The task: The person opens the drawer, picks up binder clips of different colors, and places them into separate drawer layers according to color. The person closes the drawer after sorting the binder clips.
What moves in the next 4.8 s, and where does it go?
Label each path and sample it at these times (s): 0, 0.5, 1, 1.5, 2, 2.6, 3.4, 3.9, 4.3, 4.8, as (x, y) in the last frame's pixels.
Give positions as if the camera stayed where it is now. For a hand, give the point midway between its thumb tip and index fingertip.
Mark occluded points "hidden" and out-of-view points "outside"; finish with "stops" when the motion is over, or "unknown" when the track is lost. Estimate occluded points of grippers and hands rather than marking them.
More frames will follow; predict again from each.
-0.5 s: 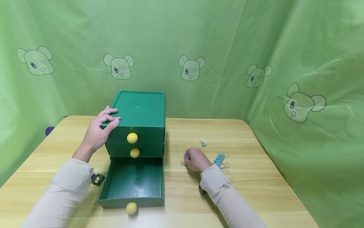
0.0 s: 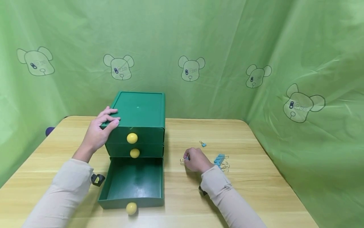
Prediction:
small blue binder clip: (187, 158) (185, 158) (183, 157) (180, 157) (178, 159) (174, 161) (167, 164) (164, 164) (161, 166) (158, 166)

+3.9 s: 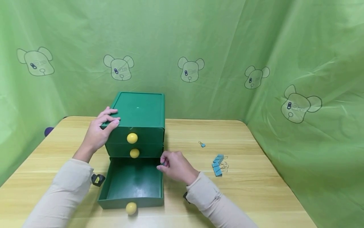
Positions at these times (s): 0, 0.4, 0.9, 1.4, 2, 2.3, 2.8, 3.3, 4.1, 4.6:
small blue binder clip: (164, 163) (161, 165) (158, 165) (156, 176) stops
right hand: (169, 165) (166, 167) (164, 166) (163, 165) (175, 154) (184, 150) (200, 149) (200, 155) stops

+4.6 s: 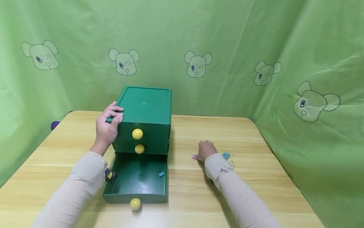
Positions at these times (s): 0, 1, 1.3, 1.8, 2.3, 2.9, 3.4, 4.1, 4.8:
small blue binder clip: hidden hidden hidden (193, 154) (189, 154) (182, 156) (174, 160) (163, 166) (151, 168)
right hand: (205, 153) (204, 155) (204, 155) (201, 154) (195, 153) (187, 155) (180, 159) (172, 163) (178, 161)

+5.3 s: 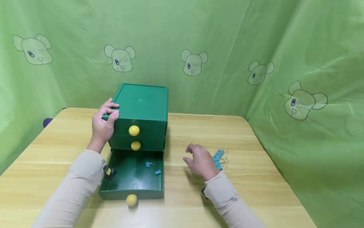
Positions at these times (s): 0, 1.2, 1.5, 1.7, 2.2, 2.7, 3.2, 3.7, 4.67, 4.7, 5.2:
pair of large blue binder clips: (218, 165) (213, 164) (212, 163) (211, 162) (208, 161) (203, 160) (198, 159) (194, 159) (183, 159) (183, 159) (178, 159)
right hand: (194, 155) (220, 164) (218, 163) (217, 162) (213, 161) (208, 159) (203, 158) (200, 158) (189, 159) (188, 159) (183, 159)

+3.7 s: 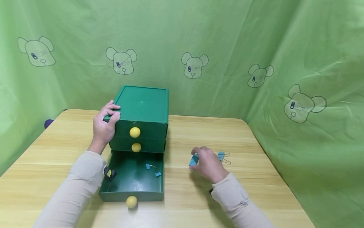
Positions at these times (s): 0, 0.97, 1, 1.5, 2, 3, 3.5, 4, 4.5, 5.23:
pair of large blue binder clips: (194, 161) (183, 161) (183, 161) (178, 161) (172, 161) (158, 162) (153, 164) (153, 163) (155, 178) (155, 178)
right hand: (200, 160) (189, 161) (189, 161) (184, 161) (178, 161) (165, 162) (159, 164) (158, 164) (170, 155) (202, 145)

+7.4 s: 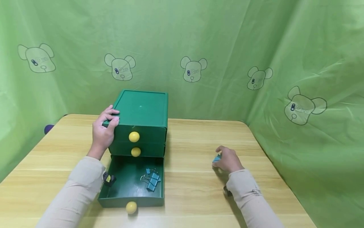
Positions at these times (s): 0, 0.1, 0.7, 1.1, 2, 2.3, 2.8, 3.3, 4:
pair of large blue binder clips: (217, 159) (216, 158) (213, 157) (209, 156) (201, 155) (198, 155) (187, 157) (179, 160) (170, 165)
right hand: (223, 156) (222, 156) (218, 155) (215, 154) (206, 153) (202, 153) (193, 154) (185, 158) (175, 164)

